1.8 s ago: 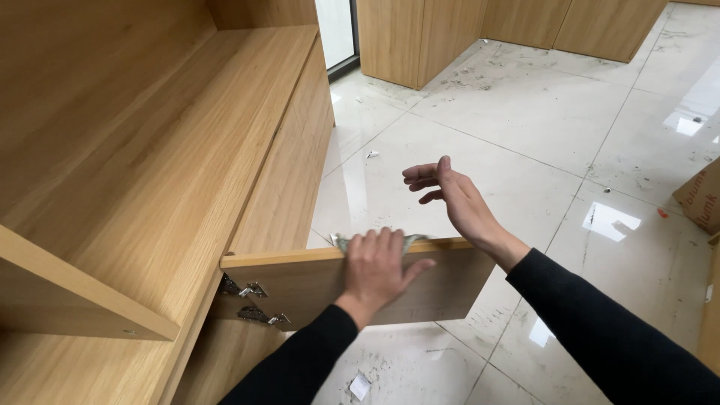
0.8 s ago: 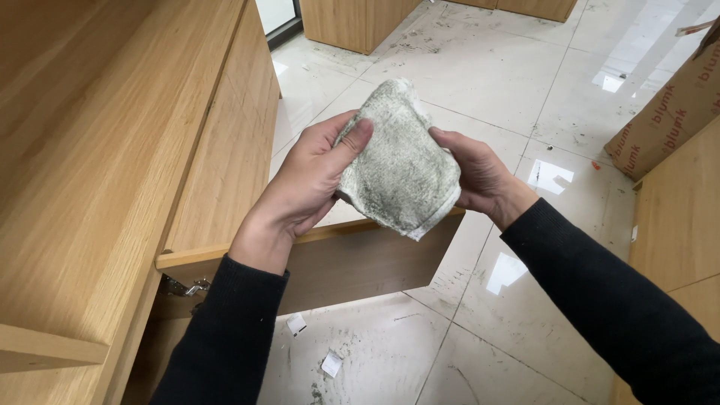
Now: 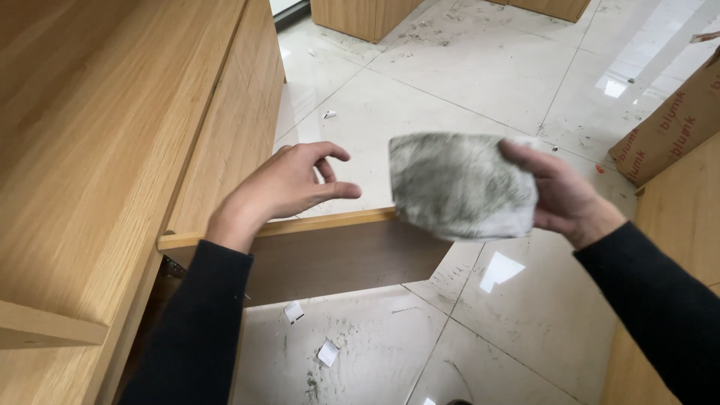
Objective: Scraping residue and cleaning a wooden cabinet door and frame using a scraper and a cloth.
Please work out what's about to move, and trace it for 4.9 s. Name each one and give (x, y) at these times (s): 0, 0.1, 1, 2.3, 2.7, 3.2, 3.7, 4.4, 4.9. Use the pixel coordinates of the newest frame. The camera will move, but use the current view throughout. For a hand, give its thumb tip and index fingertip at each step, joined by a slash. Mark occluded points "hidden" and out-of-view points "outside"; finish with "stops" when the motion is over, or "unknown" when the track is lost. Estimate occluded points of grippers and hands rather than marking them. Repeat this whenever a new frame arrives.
dirty grey-green cloth: (461, 187) (502, 159) (443, 226) (273, 242) (200, 245) (374, 234) (448, 248) (423, 299) (381, 294)
wooden cabinet door: (321, 259) (321, 259) (321, 259) (321, 259) (321, 259) (321, 259) (326, 250) (327, 246) (329, 244)
left hand: (361, 194)/(349, 165) (323, 225)/(314, 176) (245, 184)/(239, 168) (207, 156)/(202, 140) (220, 145)/(214, 134) (230, 172)/(225, 159) (354, 205)/(346, 208) (366, 202)/(347, 221) (369, 199)/(345, 215)
right hand: (501, 150)/(481, 160) (536, 121)/(519, 126) (437, 200)/(426, 174) (289, 246)/(265, 231) (212, 253)/(193, 246) (392, 228)/(371, 217) (458, 242)/(483, 211) (450, 290)/(437, 283) (409, 279)/(396, 281)

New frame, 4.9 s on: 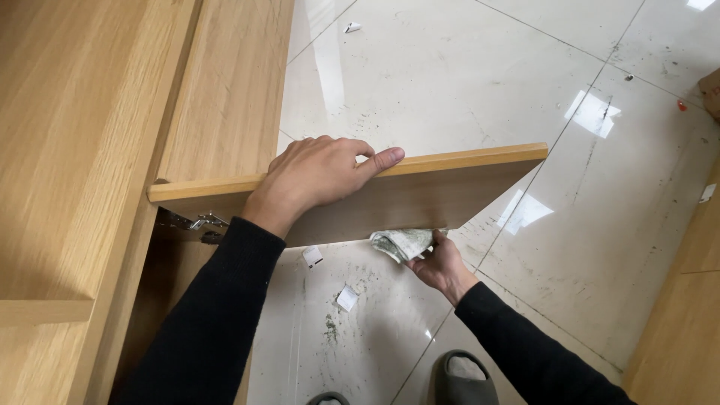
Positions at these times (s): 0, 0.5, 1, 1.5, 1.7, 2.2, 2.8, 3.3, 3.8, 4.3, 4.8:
dirty grey-green cloth: (403, 243) (437, 277) (410, 237) (358, 251) (361, 253) (371, 257) (322, 263) (329, 253) (341, 238) (349, 254) (385, 255)
wooden cabinet door: (351, 202) (340, 211) (340, 212) (339, 206) (344, 204) (347, 205) (348, 207) (348, 207) (348, 207) (357, 202) (363, 202)
left hand: (405, 150)/(370, 164) (402, 155)/(367, 163) (382, 134)/(369, 144) (396, 154)/(383, 164) (398, 160)/(382, 161) (381, 115)/(399, 142) (296, 73)/(380, 116) (297, 66)/(373, 118) (287, 67)/(376, 117) (358, 187)/(362, 148) (300, 202)/(352, 140)
right hand: (435, 229)/(420, 230) (452, 264)/(444, 266) (436, 224)/(429, 222) (366, 227)/(360, 227) (294, 241)/(294, 244) (367, 238)/(363, 239) (328, 246)/(323, 245) (262, 240)/(256, 245) (348, 215)/(341, 216) (354, 232)/(352, 233) (390, 232)/(387, 232)

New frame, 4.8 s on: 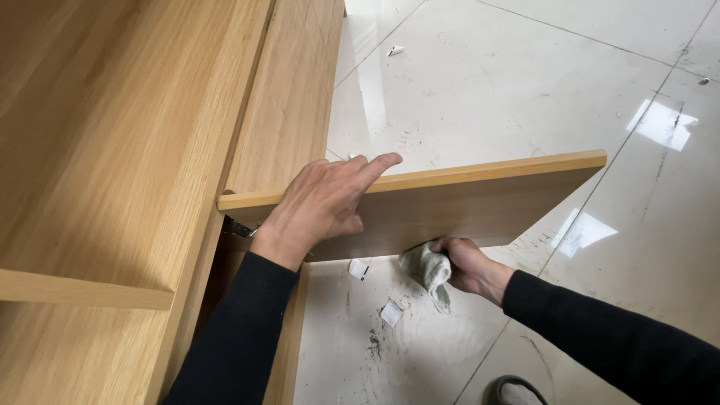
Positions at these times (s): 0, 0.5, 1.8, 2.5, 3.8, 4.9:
dirty grey-green cloth: (428, 271) (424, 271) (415, 260) (347, 271) hidden (503, 245)
left hand: (343, 214)/(394, 154) (354, 214)/(387, 153) (395, 217)/(394, 171) (416, 202)/(398, 178) (416, 215)/(404, 172) (415, 205)/(400, 174)
right hand: (432, 248)/(429, 248) (427, 246)/(426, 245) (413, 235)/(406, 233) (355, 246)/(353, 245) (319, 255)/(314, 254) (522, 220)/(511, 217)

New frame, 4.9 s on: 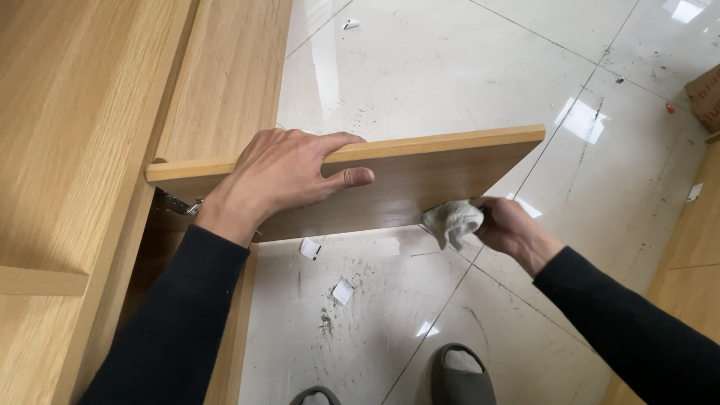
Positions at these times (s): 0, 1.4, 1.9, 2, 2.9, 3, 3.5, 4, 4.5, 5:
dirty grey-green cloth: (452, 222) (477, 174) (573, 169) (591, 160) (483, 177) (473, 181) (347, 194) (204, 193) (221, 190) (258, 224)
wooden cabinet door: (349, 188) (335, 192) (340, 200) (337, 194) (335, 198) (332, 198) (356, 195) stops
left hand: (375, 177)/(358, 146) (359, 158)/(358, 154) (365, 167)/(356, 165) (361, 164)/(353, 151) (356, 169)/(353, 156) (352, 167)/(345, 170) (343, 144)/(312, 98) (293, 235)/(230, 157) (269, 205)/(225, 182) (287, 221)/(257, 214)
right hand: (469, 198)/(460, 195) (502, 140)/(501, 106) (590, 139)/(586, 137) (608, 142)/(605, 133) (498, 131)/(497, 130) (464, 176)/(489, 127) (332, 166)/(346, 162) (243, 187)/(231, 171) (359, 165)/(352, 114) (364, 122)/(348, 113)

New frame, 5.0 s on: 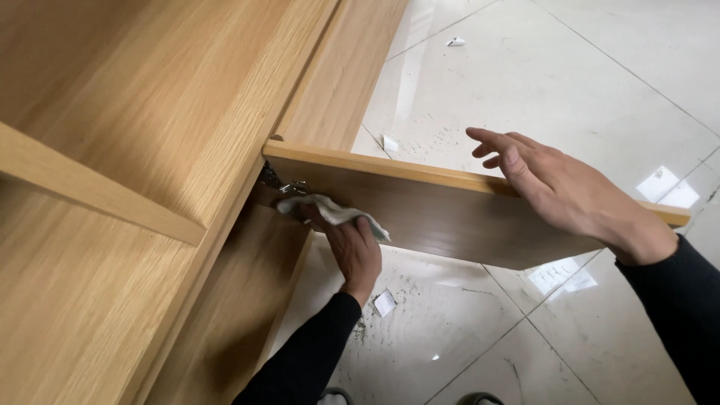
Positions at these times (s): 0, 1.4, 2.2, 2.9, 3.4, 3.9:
dirty grey-green cloth: (333, 214) (261, 375) outside outside outside (416, 403)
wooden cabinet door: (450, 214) (443, 210) (284, 343) (244, 328) stops
left hand: (361, 219)/(334, 204) (260, 351)/(254, 343) outside (354, 402)/(340, 399) (407, 390)/(385, 385) (410, 385)/(391, 379)
right hand: (502, 148)/(469, 132) (553, 211)/(541, 207) outside (346, 273)/(305, 242) (345, 260)/(350, 235) (341, 252)/(299, 241)

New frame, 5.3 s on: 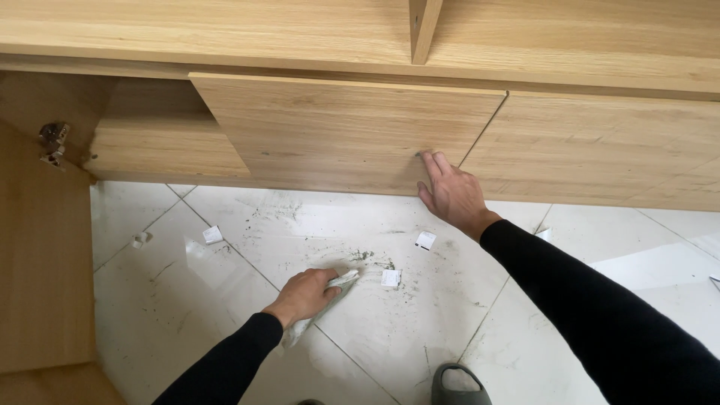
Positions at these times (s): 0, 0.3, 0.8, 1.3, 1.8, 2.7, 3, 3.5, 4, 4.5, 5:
dirty grey-green cloth: (324, 303) (330, 302) (382, 258) (378, 267) (369, 270) (362, 272) (358, 274) (361, 280) (360, 284) (364, 273) (417, 197)
left hand: (337, 290)/(337, 279) (340, 291)/(340, 278) (380, 238)/(391, 245) (404, 233)/(395, 252) (392, 238)/(384, 257) (381, 248)/(372, 260) (374, 250)/(363, 262) (379, 259)/(364, 269) (381, 266)/(366, 273) (378, 234)/(372, 257) (413, 163)/(409, 182)
right hand: (420, 189)/(423, 154) (412, 201)/(418, 191) (419, 177)/(412, 187) (419, 154)/(412, 167) (416, 158)/(413, 170) (414, 152)/(410, 174) (415, 153)/(413, 171) (417, 155)/(413, 167) (418, 158)/(412, 163) (425, 160)/(416, 167) (424, 150)/(411, 155)

